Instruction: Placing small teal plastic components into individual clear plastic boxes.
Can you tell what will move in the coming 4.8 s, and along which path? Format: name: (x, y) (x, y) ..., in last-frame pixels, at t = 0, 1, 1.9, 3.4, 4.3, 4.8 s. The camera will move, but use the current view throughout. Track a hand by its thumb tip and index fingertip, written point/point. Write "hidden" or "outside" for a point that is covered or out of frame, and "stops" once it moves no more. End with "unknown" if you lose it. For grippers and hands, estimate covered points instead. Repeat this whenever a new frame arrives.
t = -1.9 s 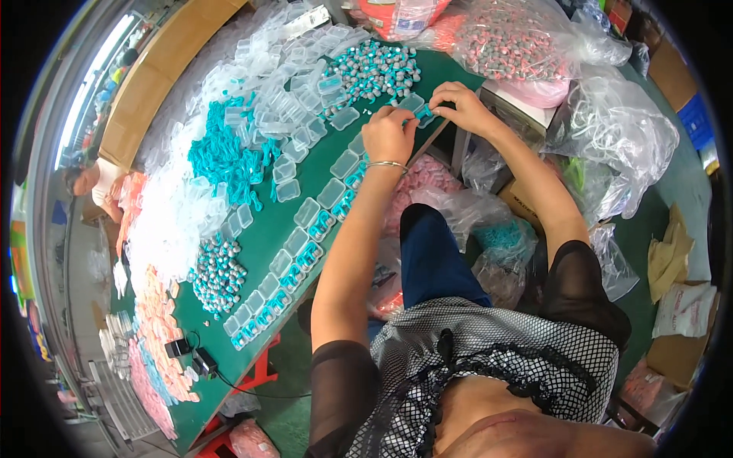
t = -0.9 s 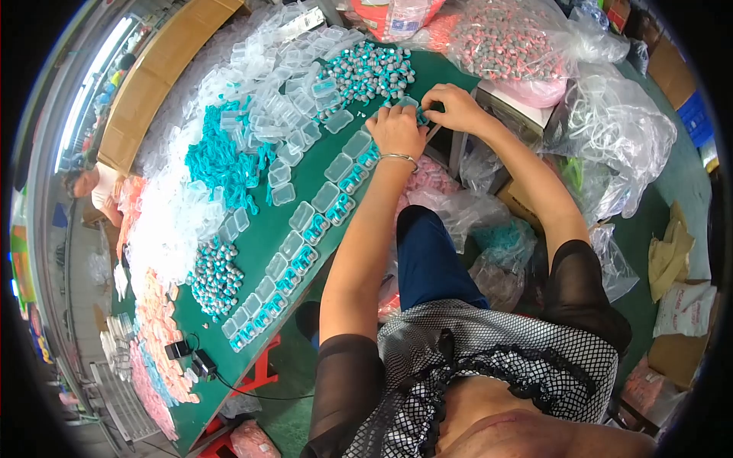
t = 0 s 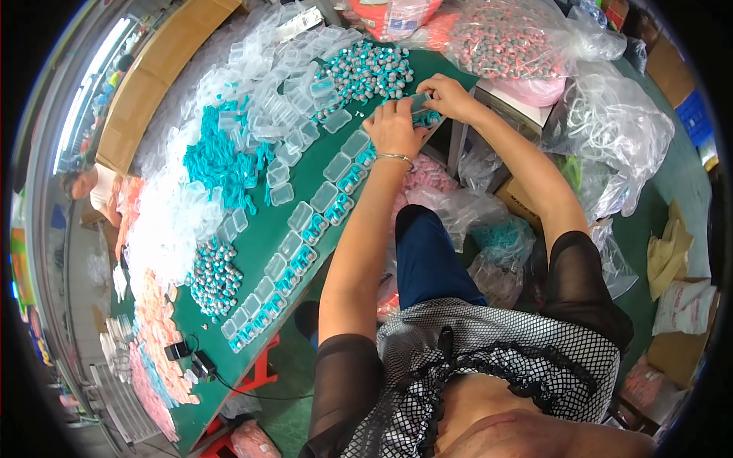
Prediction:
left hand: (424, 130)/(415, 104) (416, 133)/(400, 122) (413, 136)/(408, 122) (395, 147)/(374, 127) (397, 153)/(386, 124) (393, 145)/(386, 134)
right hand: (425, 106)/(420, 93) (434, 106)/(427, 97) (435, 114)/(429, 107) (430, 108)/(422, 98) (408, 136)/(401, 122) (407, 138)/(401, 127)

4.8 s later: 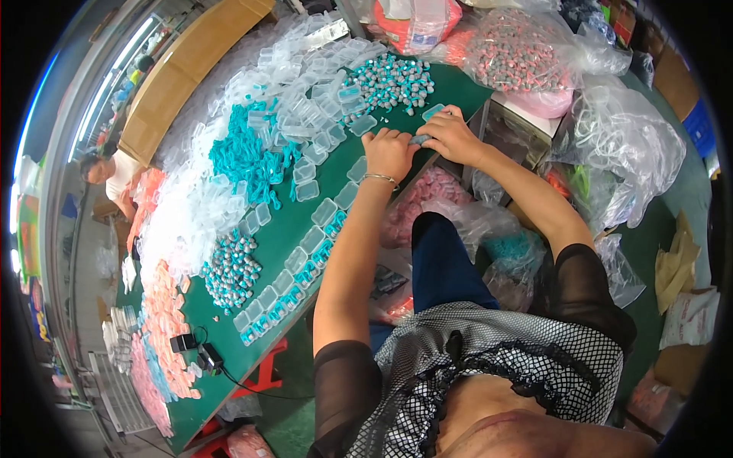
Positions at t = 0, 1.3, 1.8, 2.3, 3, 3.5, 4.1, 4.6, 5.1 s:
clear box with teal parts: (419, 140) (412, 122) stops
clear box with teal parts: hidden (401, 156) (402, 157) (402, 153) (399, 138) stops
left hand: (414, 151)/(408, 140) (400, 173)/(392, 145) (402, 172)/(395, 147) (400, 163)/(396, 153) (383, 186)/(363, 161) (388, 188)/(373, 165) (381, 180)/(377, 169) (368, 218)/(352, 197) (369, 214)/(344, 179)
right hand: (427, 144)/(422, 133) (414, 150)/(405, 145) (428, 165)/(414, 151) (418, 160)/(410, 144) (418, 141)/(409, 130) (384, 158)/(377, 153) (394, 177)/(385, 166) (382, 164)/(372, 151) (368, 185)/(359, 180)

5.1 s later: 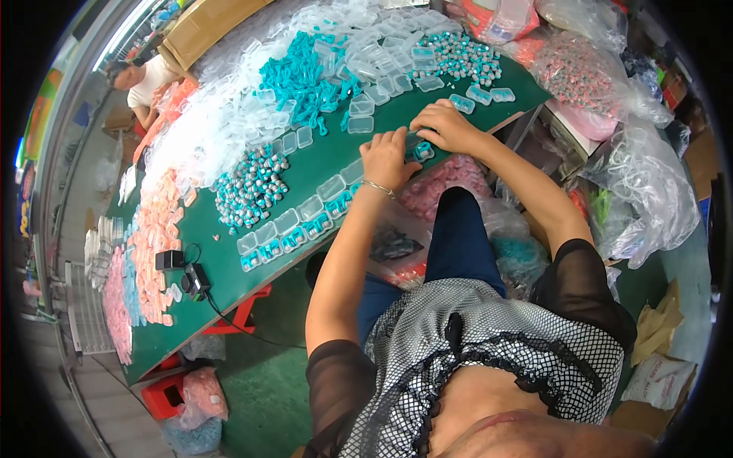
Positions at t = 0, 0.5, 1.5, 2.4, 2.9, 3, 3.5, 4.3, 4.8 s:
clear box with teal parts: (420, 149) (422, 147) (425, 143) (430, 133) (432, 127) stops
clear box with teal parts: hidden hidden hidden (398, 154) (401, 151) (402, 154) (400, 134) stops
clear box with teal parts: (351, 188) (351, 188) (351, 188) (351, 188) (351, 188) (351, 188) (368, 178) (375, 175) (378, 153)
left hand: (414, 165)/(403, 124) (417, 168)/(408, 132) (419, 154)/(415, 147) (399, 176)/(390, 148) (396, 162)/(391, 154) (397, 165)/(392, 158) (372, 198)/(358, 172) (372, 184)/(364, 175) (355, 212)/(336, 187)
right hand: (422, 138)/(414, 131) (443, 157)/(429, 144) (428, 151)/(420, 136) (397, 141)/(391, 132) (405, 160)/(399, 147) (406, 162)/(401, 148) (407, 147)/(401, 133) (381, 182)/(374, 167) (385, 158)/(376, 142)

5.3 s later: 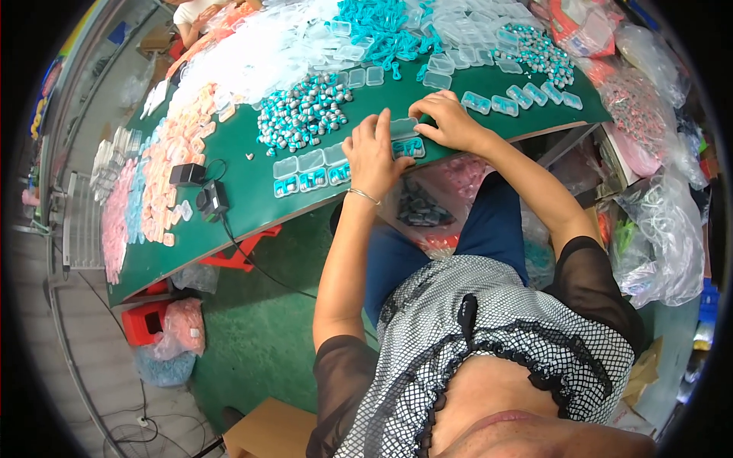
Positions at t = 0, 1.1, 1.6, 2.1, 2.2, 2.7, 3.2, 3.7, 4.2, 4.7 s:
clear box with teal parts: (407, 143) (419, 125) stops
clear box with teal parts: (339, 169) (375, 155) (375, 157) (376, 158) (375, 159) (372, 162) (379, 166) (383, 166) (378, 147) (371, 127)
clear box with teal parts: (313, 175) (313, 175) (313, 175) (313, 175) (313, 175) (313, 175) (313, 175) (313, 175) (313, 175) (336, 181)
left hand: (408, 155)/(390, 115) (379, 172)/(367, 138) (374, 168)/(361, 147) (378, 171)/(367, 156) (378, 172)/(366, 158) (378, 173)/(365, 167) (381, 180)/(369, 161) (386, 171)/(376, 158) (345, 190)/(331, 181) (351, 183)/(335, 163)
right hand: (420, 129)/(415, 117) (429, 131)/(422, 119) (383, 141)/(377, 131) (388, 149)/(380, 142) (389, 152)/(381, 145) (391, 165)/(385, 155) (396, 177)/(389, 163) (399, 165)/(392, 154) (358, 148)/(354, 137) (368, 179)/(359, 165)

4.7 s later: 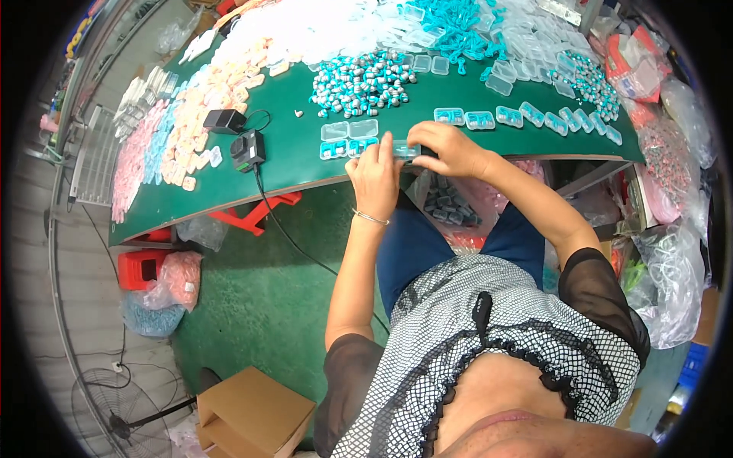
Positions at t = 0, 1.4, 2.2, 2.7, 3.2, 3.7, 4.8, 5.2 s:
clear box with teal parts: (404, 149) (437, 110) stops
clear box with teal parts: (363, 142) (375, 149) (393, 150) (405, 139) (417, 128) (417, 128) (422, 126) (432, 113)
clear box with teal parts: (333, 145) (333, 145) (333, 145) (353, 149) (355, 155) (366, 170) hidden hidden
left hand: (400, 161)/(389, 138) (377, 165)/(358, 152) (395, 158)/(381, 147) (366, 162)/(332, 143) (371, 165)/(334, 141) (363, 178)/(352, 162) (420, 136)/(413, 114) (437, 124)/(433, 99)
right hand: (418, 160)/(413, 144) (383, 134)/(382, 120) (410, 149)/(401, 139) (385, 134)/(379, 126) (367, 159)/(360, 146) (379, 178)/(371, 164) (461, 213)/(459, 208) (485, 140)/(483, 125)

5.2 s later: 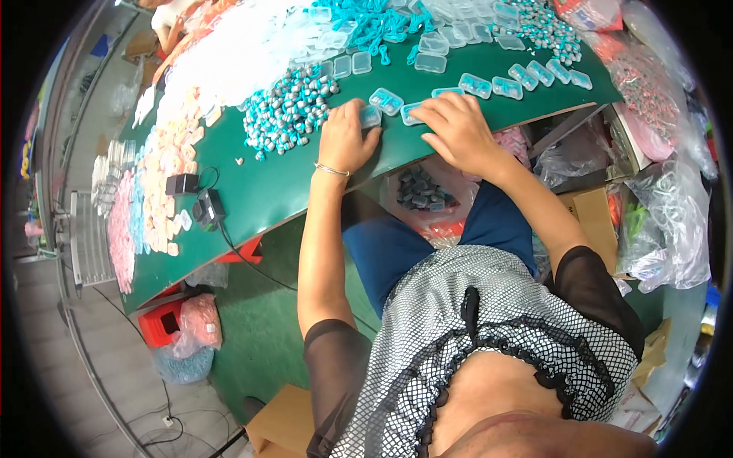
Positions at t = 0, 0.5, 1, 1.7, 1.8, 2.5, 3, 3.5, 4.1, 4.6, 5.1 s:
clear box with teal parts: (581, 80) (581, 80) (581, 80) (581, 80) (581, 80) (579, 78) (561, 71) (540, 67) (497, 75) hidden hidden
clear box with teal parts: (559, 71) (559, 71) (559, 71) (559, 71) (559, 71) (559, 71) (557, 69) (537, 67) (492, 76) hidden hidden
clear box with teal parts: (541, 73) (541, 73) (541, 73) (541, 73) (541, 73) (541, 73) (541, 73) (541, 73) (488, 77) hidden hidden
clear box with teal parts: (523, 77) (523, 77) (523, 77) (523, 77) (523, 77) (523, 77) (529, 81) (516, 87) (473, 108) hidden hidden
clear box with teal parts: (507, 88) (507, 88) (507, 88) (507, 88) (507, 88) (512, 93) (519, 82) (509, 88) (468, 110) hidden hidden
clear box with teal parts: (415, 113) (440, 100) (460, 79) hidden hidden hidden hidden hidden hidden hidden hidden
clear box with teal parts: (386, 101) (393, 90) (401, 106) hidden hidden hidden hidden hidden hidden hidden hidden
clear box with teal parts: (370, 114) (389, 92) (398, 103) hidden hidden hidden hidden hidden hidden hidden hidden
clear box with teal parts: (365, 118) (386, 92) (395, 100) hidden hidden hidden hidden hidden hidden hidden hidden
left hand: (375, 128)/(362, 103) (400, 101)/(383, 79) (414, 112)/(393, 90) (448, 199)/(429, 176) (440, 213)/(426, 198) (509, 105)/(512, 84) (519, 91)/(522, 68) (505, 95)/(503, 74) (467, 123)/(461, 99) (440, 209)/(438, 202) (448, 212)/(452, 199)
right hand: (426, 134)/(419, 119) (446, 108)/(438, 86) (468, 90)/(454, 66) (446, 201)/(451, 189) (436, 199)/(443, 195) (582, 88)/(580, 69) (554, 82)/(558, 64) (527, 80)/(535, 60) (495, 88)/(490, 65) (446, 207)/(450, 201) (457, 210)/(460, 209)

